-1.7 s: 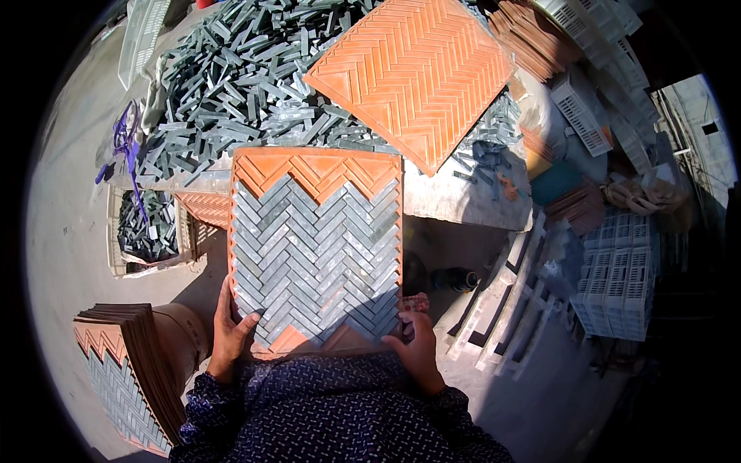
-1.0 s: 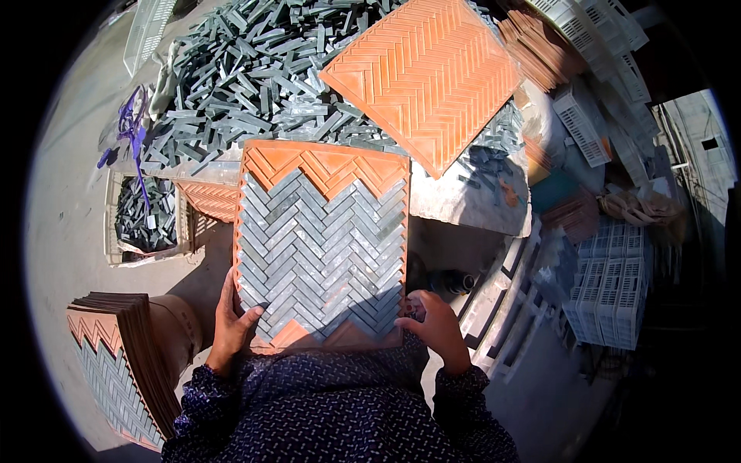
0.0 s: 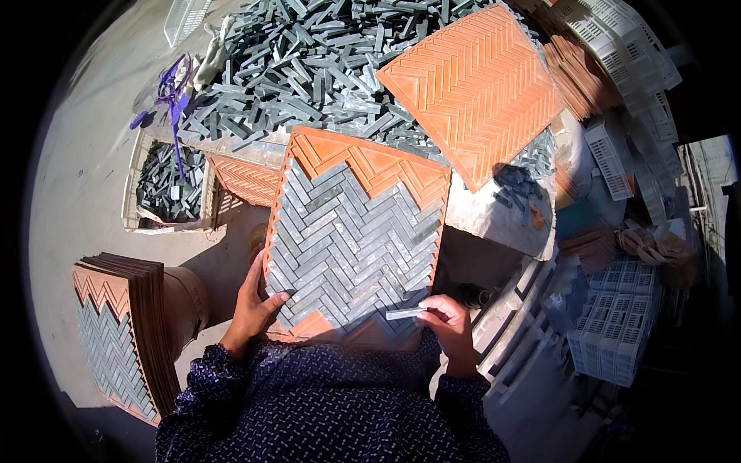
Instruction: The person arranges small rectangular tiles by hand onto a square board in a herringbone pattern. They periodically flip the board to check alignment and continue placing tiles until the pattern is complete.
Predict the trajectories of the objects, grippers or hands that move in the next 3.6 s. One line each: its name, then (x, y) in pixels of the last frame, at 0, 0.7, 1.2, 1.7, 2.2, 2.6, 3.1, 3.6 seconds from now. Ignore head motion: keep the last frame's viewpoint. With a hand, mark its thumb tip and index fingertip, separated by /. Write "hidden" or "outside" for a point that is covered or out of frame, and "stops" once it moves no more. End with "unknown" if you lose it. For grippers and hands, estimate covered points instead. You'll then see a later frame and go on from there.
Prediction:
orange herringbone tray filled with grey tiles: (362, 238) (359, 238) (337, 234) (310, 237) (324, 240) (316, 247) (309, 247) (316, 245)
small grey rectangular tile: (405, 314) (374, 327) hidden hidden hidden hidden hidden hidden
small grey rectangular tile: hidden hidden hidden (309, 171) (337, 301) (291, 338) (278, 341) hidden
right hand: (419, 312)/(419, 303) (367, 331)/(376, 320) (333, 285)/(338, 272) (296, 175)/(312, 168) (346, 309)/(346, 299) (306, 336)/(307, 325) (282, 338)/(281, 325) (279, 337)/(284, 331)

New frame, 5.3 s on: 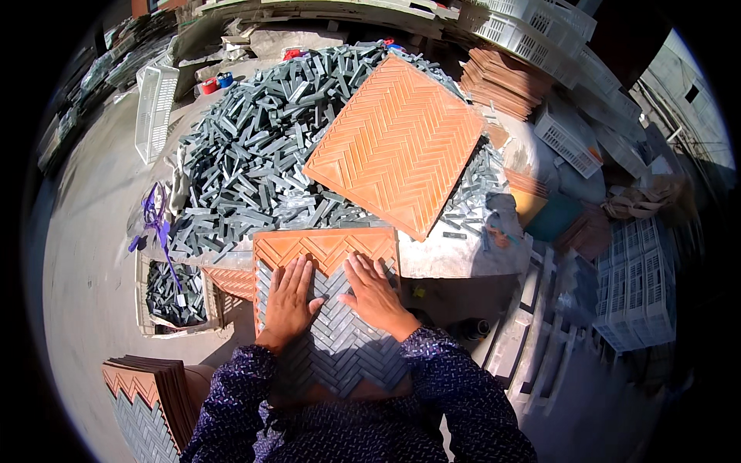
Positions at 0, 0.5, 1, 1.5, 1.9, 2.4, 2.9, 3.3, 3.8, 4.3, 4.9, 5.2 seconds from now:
orange herringbone tray filled with grey tiles: (330, 315) (342, 311) (350, 315) (344, 311) (327, 312) (324, 309) (322, 305) (325, 302) (337, 304) (355, 302) stops
small grey-green rectangular tile: hidden hidden hidden (392, 283) (383, 289) (370, 311) (383, 293) (384, 286) stops
left hand: (324, 299)/(309, 261) (331, 298)/(316, 260) (337, 300)/(322, 264) (333, 342)/(315, 305) (319, 341)/(304, 305) unknown
right hand: (342, 296)/(351, 257) (388, 285)/(400, 248) (402, 299)/(412, 260) (394, 337)/(401, 303) (387, 292)/(391, 278) (367, 330)/(365, 326) (388, 280)/(390, 276) (377, 288)/(385, 274) (397, 298)/(409, 282) (400, 303)/(409, 303) (399, 316)/(402, 295) (400, 336)/(415, 305)

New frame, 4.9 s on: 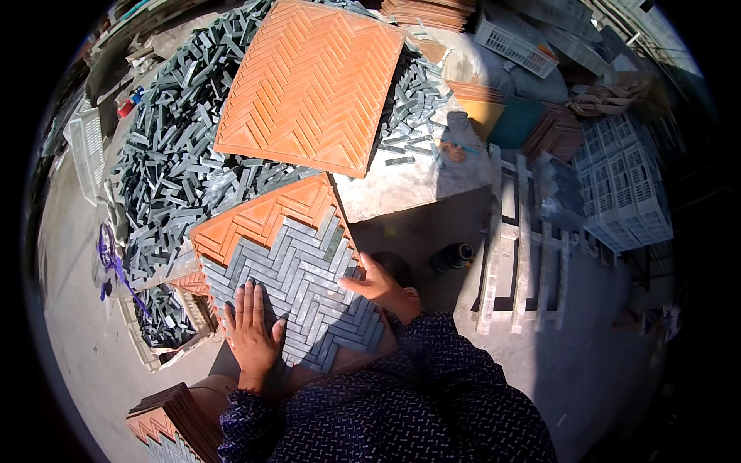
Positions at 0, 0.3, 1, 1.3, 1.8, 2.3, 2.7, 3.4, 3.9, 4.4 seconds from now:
orange herringbone tray filled with grey tiles: (289, 281) (290, 277) (290, 277) (290, 277) (285, 295) (279, 303) (281, 313) (235, 376) (224, 383) outside
small grey-green rectangular tile: (333, 244) (333, 244) (333, 244) (333, 244) (333, 244) (330, 266) (328, 275) (283, 380) (275, 396) outside
left hand: (281, 320)/(257, 285) (279, 317)/(256, 283) (280, 319)/(257, 285) (273, 321)/(250, 287) (233, 325)/(199, 295) (209, 335)/(179, 306) (193, 406)/(208, 393) outside/(204, 453) outside/(201, 461) outside
right hand: (341, 283)/(345, 254) (348, 308)/(363, 263) (353, 322)/(370, 281) (356, 315)/(355, 297) (332, 336)/(337, 319) (333, 337)/(336, 335) (341, 344)/(332, 342) (275, 459)/(263, 449) (267, 440)/(239, 421) (273, 405)/(278, 390)

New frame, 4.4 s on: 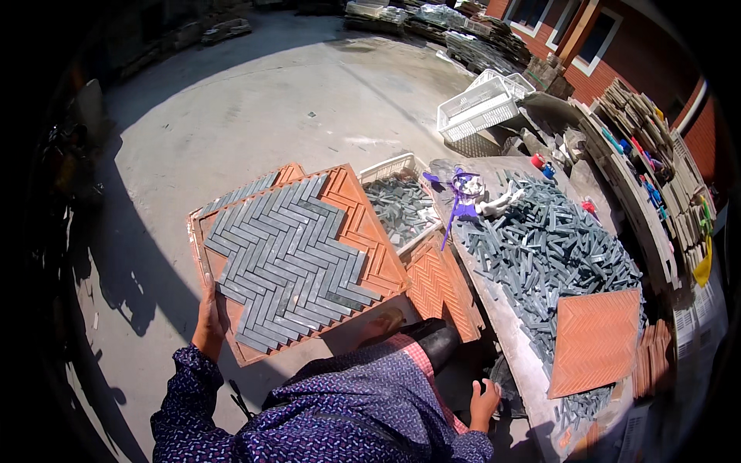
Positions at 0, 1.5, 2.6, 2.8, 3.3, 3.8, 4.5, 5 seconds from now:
orange herringbone tray filled with grey tiles: (292, 259) (267, 236) (282, 222) stops
empty orange herringbone tray: (596, 341) (596, 341) (596, 341) (596, 341) (596, 341) (596, 341) (596, 341) (618, 332)
small grey-green rectangular tile: (345, 302) (286, 259) (297, 256) (297, 256) (297, 256) hidden hidden hidden
left hand: (212, 274)/(228, 265) (192, 241)/(187, 253) (247, 267)/(238, 249) (243, 262)/(238, 246) (278, 265)/(269, 237) (319, 280)/(316, 248) (372, 287)/(376, 253) (414, 280)/(409, 250)
right hand: (476, 383)/(484, 384) (460, 413)/(475, 420) (467, 410)/(478, 418) (469, 409)/(480, 417) (473, 406)/(482, 414) (478, 404)/(487, 412) (538, 391)/(536, 390) (607, 380)/(606, 384)

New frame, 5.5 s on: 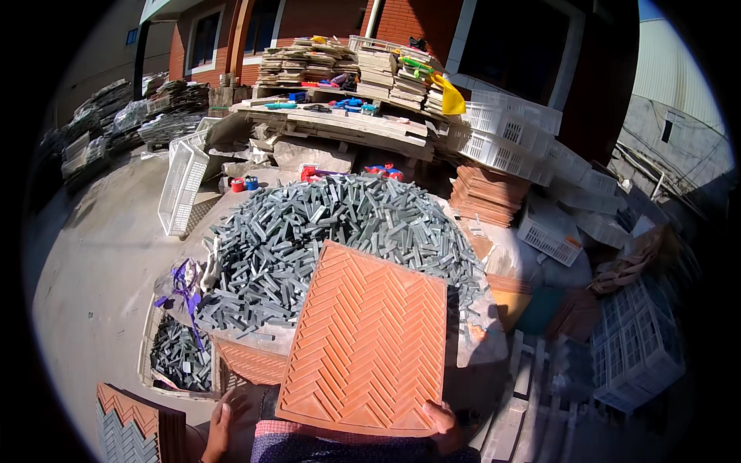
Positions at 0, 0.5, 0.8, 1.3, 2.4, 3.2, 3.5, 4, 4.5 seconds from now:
empty orange herringbone tray: (368, 341) (342, 411) stops
bunch of loose grey tiles: hidden hidden hidden (370, 235) (373, 244) (368, 264) (368, 266) (367, 267) (364, 279)
left hand: (230, 404)/(235, 390) (298, 408)/(300, 404) (298, 361)/(285, 350) (314, 197)/(301, 184) (349, 232)/(342, 215) (356, 254)/(350, 242) (363, 261)/(358, 243) (365, 266)/(364, 247) (361, 273)/(370, 260)
right hand: (423, 402)/(421, 389) (414, 429)/(409, 423) (423, 392)/(428, 385) (439, 240)/(454, 235) (405, 236)/(412, 231) (390, 249)/(403, 237) (383, 254)/(394, 240) (379, 262)/(389, 245) (374, 274)/(377, 259)

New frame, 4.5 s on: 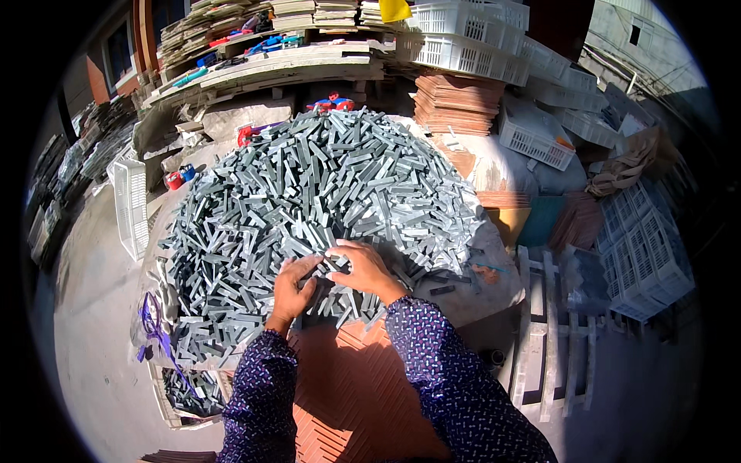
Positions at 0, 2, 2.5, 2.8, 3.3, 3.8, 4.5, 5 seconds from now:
bunch of loose grey tiles: (325, 273) (348, 372) (348, 381) stops
small dark grey rectangular tile: hidden hidden (383, 436) (385, 441) (408, 443) (418, 442) (426, 452) (436, 447)
small grey rectangular tile: hidden hidden hidden hidden hidden (369, 457) (383, 459) (411, 453)
left hand: (314, 279)/(320, 256) (361, 413)/(356, 386) outside/(339, 450) outside/(332, 459) outside/(370, 460) outside/(362, 456) outside/(377, 457) (410, 462)/(408, 455)
right hand: (332, 274)/(331, 249) (361, 402)/(362, 386) (397, 444)/(390, 438) (389, 448)/(392, 443) (408, 449)/(407, 447) (423, 449)/(424, 440) (431, 457)/(432, 449) (439, 452)/(441, 446)

